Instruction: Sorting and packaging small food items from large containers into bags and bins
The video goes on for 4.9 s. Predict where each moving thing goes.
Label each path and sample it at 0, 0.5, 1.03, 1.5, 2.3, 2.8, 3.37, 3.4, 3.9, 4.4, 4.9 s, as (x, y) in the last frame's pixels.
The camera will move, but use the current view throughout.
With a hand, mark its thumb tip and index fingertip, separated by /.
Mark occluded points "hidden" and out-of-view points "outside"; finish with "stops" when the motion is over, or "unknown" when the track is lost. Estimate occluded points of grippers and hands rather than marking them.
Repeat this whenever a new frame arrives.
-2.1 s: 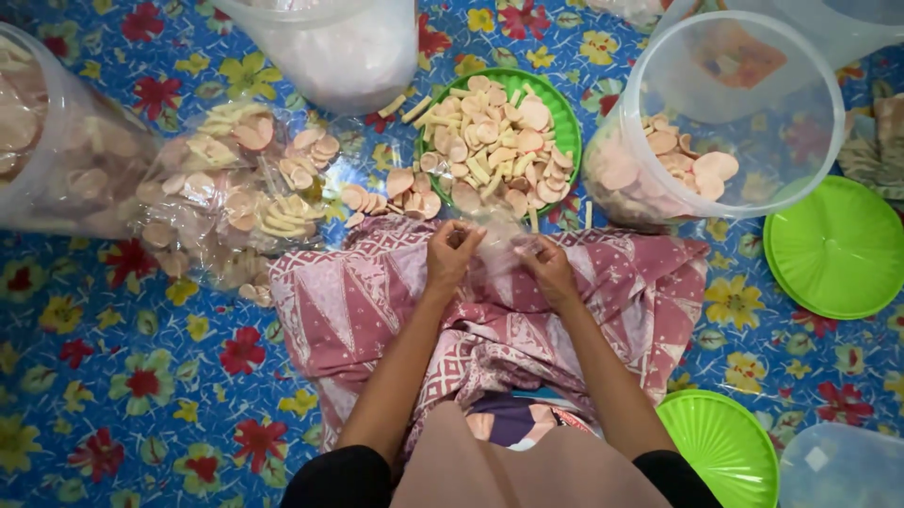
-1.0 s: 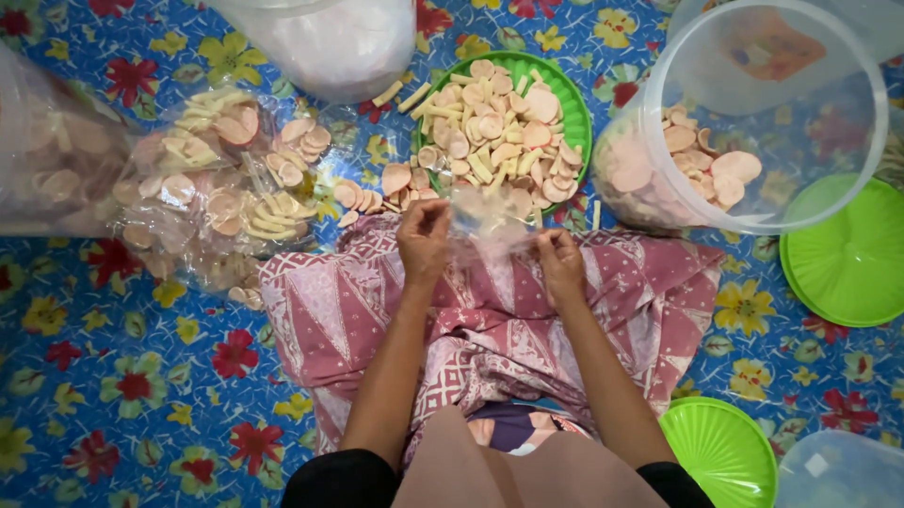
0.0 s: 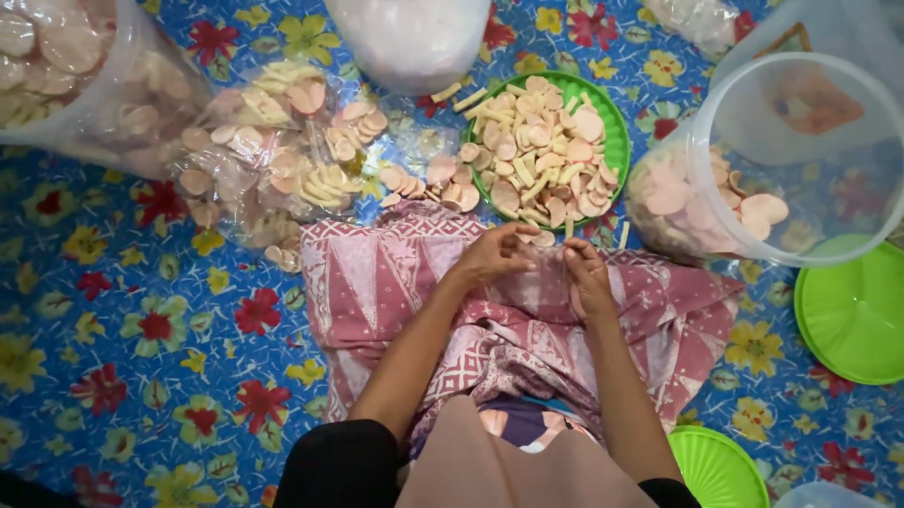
small clear plastic bag: (545, 268) (528, 252) (542, 264) (540, 256) (545, 220) (530, 216) (498, 173) (498, 171) (487, 156) (501, 162) (515, 169)
left hand: (536, 268)/(537, 224) (499, 217)/(494, 201) (549, 244)/(544, 233) (540, 230)/(535, 230) (522, 228)/(496, 174) (504, 211)/(496, 189) (482, 190)/(470, 177) (482, 187)/(471, 175) (470, 158)/(461, 146) (479, 157)/(474, 145) (489, 164)/(484, 153)
right hand: (568, 251)/(568, 242) (563, 248)/(560, 241) (547, 247)/(551, 246) (548, 242)/(557, 244) (558, 242)/(566, 221) (558, 228)/(559, 215) (545, 244)/(533, 229) (546, 246)/(531, 231) (544, 231)/(543, 225) (532, 170)/(533, 147) (552, 172)/(557, 159)

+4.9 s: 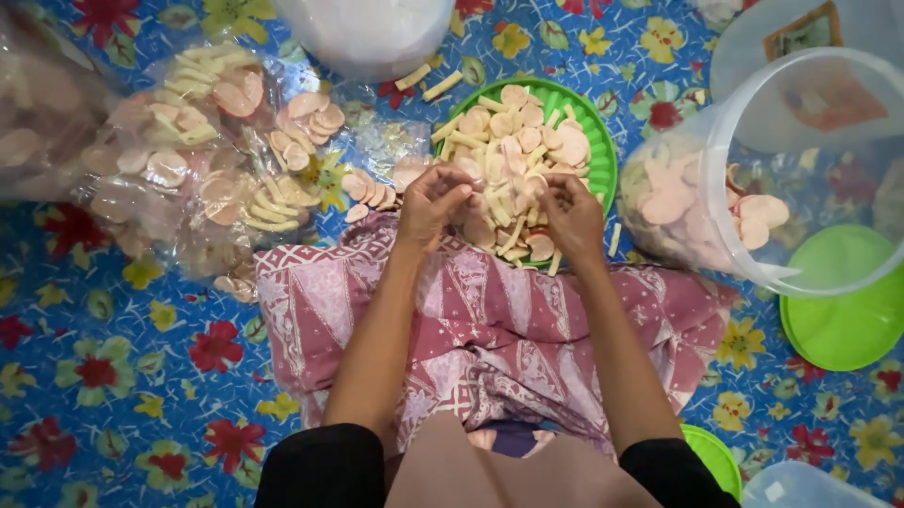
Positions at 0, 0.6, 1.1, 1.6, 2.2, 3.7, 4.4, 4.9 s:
small clear plastic bag: (500, 190) (453, 179) (455, 174) (482, 187) (518, 197) (521, 247) (527, 246) (530, 225)
round pink cracker: hidden hidden hidden (535, 213) (562, 202) (517, 240) (520, 237) (515, 223)
left hand: (470, 189)/(464, 176) (425, 178)/(417, 171) (431, 186)/(421, 178) (452, 189)/(444, 180) (482, 194)/(479, 181) (515, 253)/(508, 219) (519, 254)/(516, 229) (520, 240)/(504, 182)
right hand: (541, 191)/(546, 174) (488, 240)/(480, 227) (478, 241)/(481, 231) (542, 228)/(570, 191) (576, 206)/(588, 192) (525, 243)/(539, 229) (529, 236)/(539, 227) (570, 220)/(578, 218)

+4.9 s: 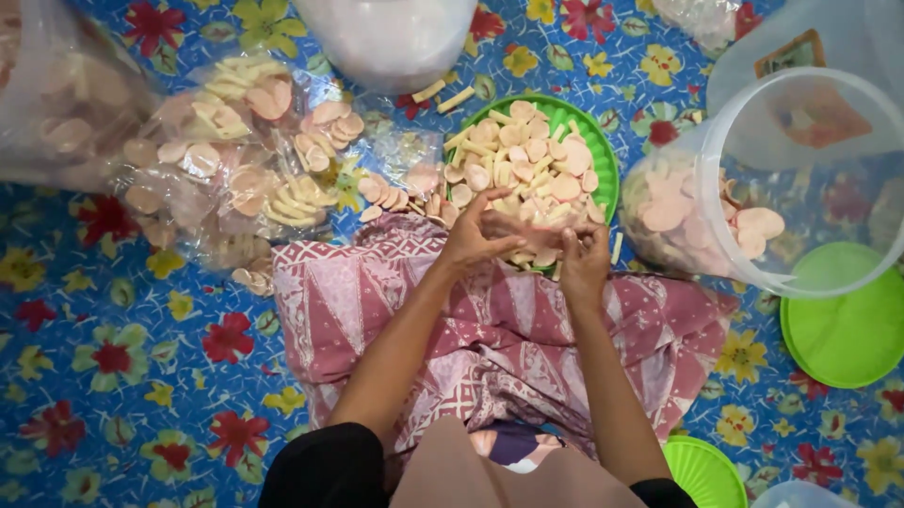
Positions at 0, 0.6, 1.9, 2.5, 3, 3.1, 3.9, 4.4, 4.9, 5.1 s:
small clear plastic bag: (534, 233) (508, 199) (521, 207) (525, 216) (522, 232) (521, 233) (522, 238) (530, 241) (536, 257) (539, 259)
round pink cracker: (520, 230) (502, 200) (501, 213) (498, 226) hidden hidden hidden hidden hidden hidden
round pink cracker: hidden (566, 188) (568, 218) (553, 227) (534, 228) (530, 226) (524, 220) (525, 232) (494, 235) (481, 236)
left hand: (523, 245)/(510, 190) (492, 199)/(467, 163) (493, 209)/(479, 180) (493, 220)/(481, 192) (507, 234)/(497, 201) (508, 234)/(499, 201) (518, 223)/(513, 205) (520, 230)/(518, 217) (534, 269)/(534, 249) (533, 271)/(532, 265)
right hand: (572, 230)/(580, 228) (603, 190)/(601, 180) (582, 222)/(595, 216) (568, 229)/(581, 224) (551, 231)/(563, 224) (550, 231)/(559, 224) (550, 221)/(557, 212) (546, 229)/(553, 227) (536, 266)/(551, 236) (534, 274)/(543, 241)

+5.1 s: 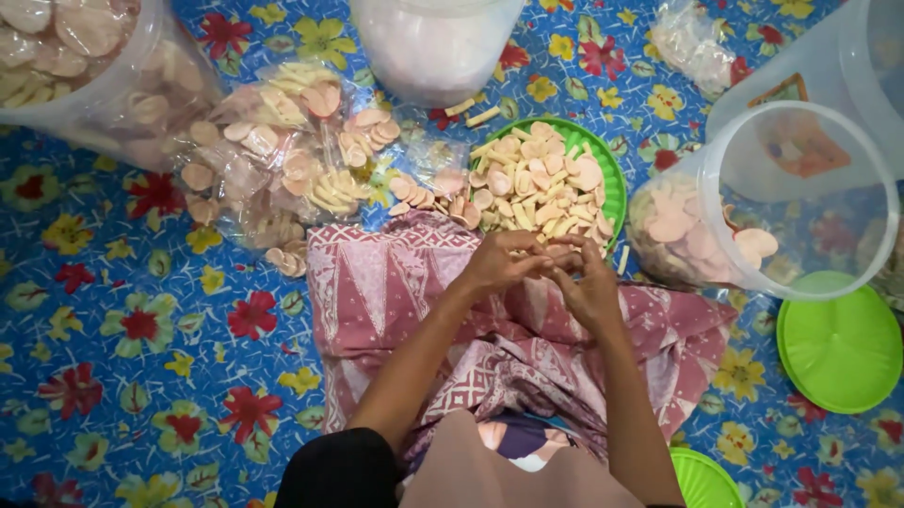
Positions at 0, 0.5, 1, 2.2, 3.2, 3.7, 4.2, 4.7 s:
small clear plastic bag: (551, 262) (455, 220) (234, 136) (222, 122) stops
small clear plastic bag: hidden hidden hidden (557, 242) (551, 254) (543, 262) (549, 259) (555, 262)
round pink cracker: (504, 228) (471, 224) hidden hidden hidden hidden hidden hidden
left hand: (550, 260)/(549, 255) (448, 198)/(445, 193) (304, 166)/(263, 163) (546, 222)/(543, 216) (550, 238)/(546, 239) (548, 254)/(539, 237) (550, 261)/(540, 235) (553, 260)/(550, 249)
right hand: (549, 266)/(559, 236) (590, 263)/(600, 247) (572, 279)/(584, 263) (572, 229)/(575, 225) (560, 243)/(560, 240) (546, 253)/(556, 242) (555, 251)/(557, 247) (565, 249)/(564, 247)

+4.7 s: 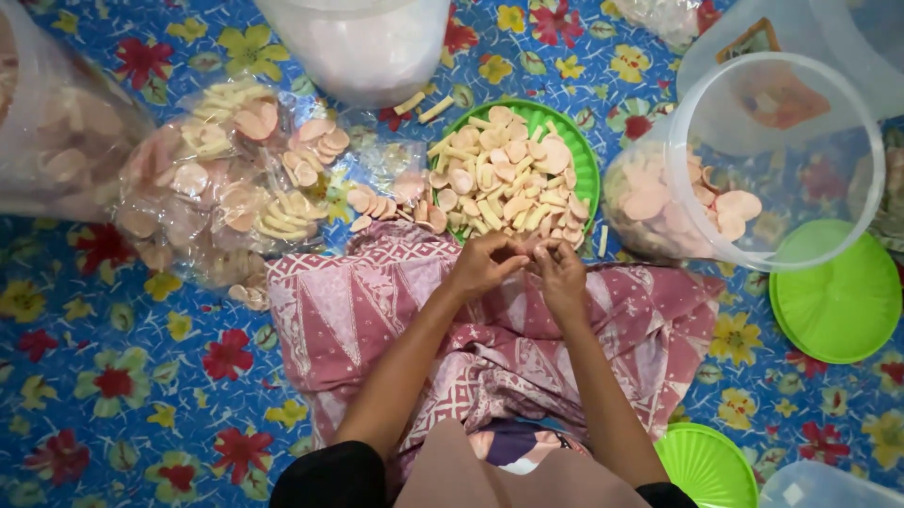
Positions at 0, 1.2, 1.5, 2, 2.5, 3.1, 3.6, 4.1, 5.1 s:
small clear plastic bag: (530, 262) (527, 258) (527, 260) (523, 267) (523, 263) (528, 245) (533, 241) (532, 235) (522, 246)
left hand: (526, 262)/(522, 251) (527, 253)/(522, 246) (523, 253)/(522, 246) (521, 261)/(518, 254) (517, 256)/(512, 253) (518, 239)/(506, 196) (525, 252)/(522, 219) (513, 240)/(512, 225) (509, 244)/(508, 231)
right hand: (539, 246)/(538, 244) (533, 241)/(535, 242) (530, 247)/(539, 239) (524, 263)/(546, 249) (539, 257)/(526, 257) (539, 259)/(547, 246) (531, 253)/(529, 243) (567, 227)/(565, 209) (579, 242)/(580, 228)

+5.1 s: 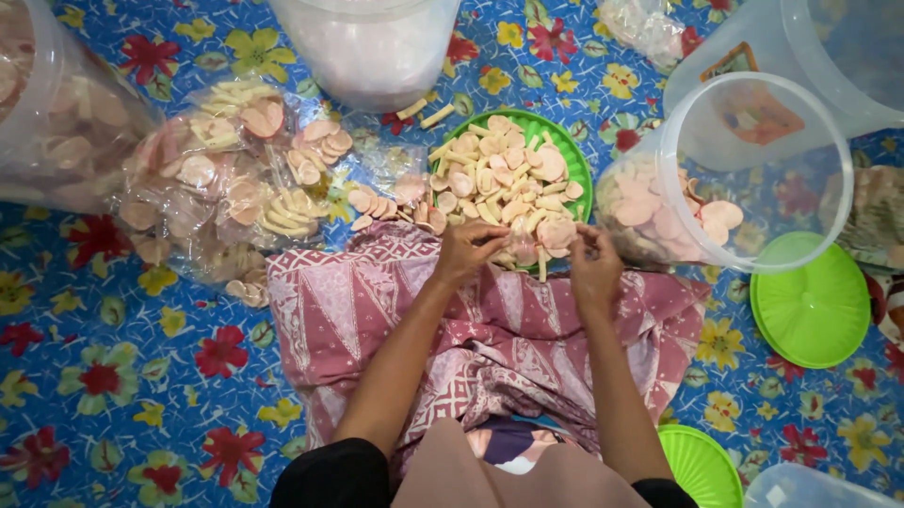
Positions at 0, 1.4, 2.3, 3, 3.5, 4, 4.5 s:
small clear plastic bag: (520, 246) (512, 248) (511, 275) (508, 273) (516, 259) (521, 244) (489, 199)
round pink cracker: (557, 234) (513, 232) (509, 281) (503, 274) (510, 253) (503, 240) (471, 200)
left hand: (507, 244)/(507, 230) (515, 241)/(514, 216) (514, 269)/(511, 255) (510, 270)/(513, 237) (517, 266)/(517, 231) (508, 256)/(512, 228) (486, 204)/(471, 179)
right hand: (574, 243)/(575, 229) (519, 249)/(529, 220) (531, 258)/(545, 238) (520, 272)/(524, 266) (533, 249)/(533, 246) (554, 235)/(556, 232) (531, 214)/(534, 196)

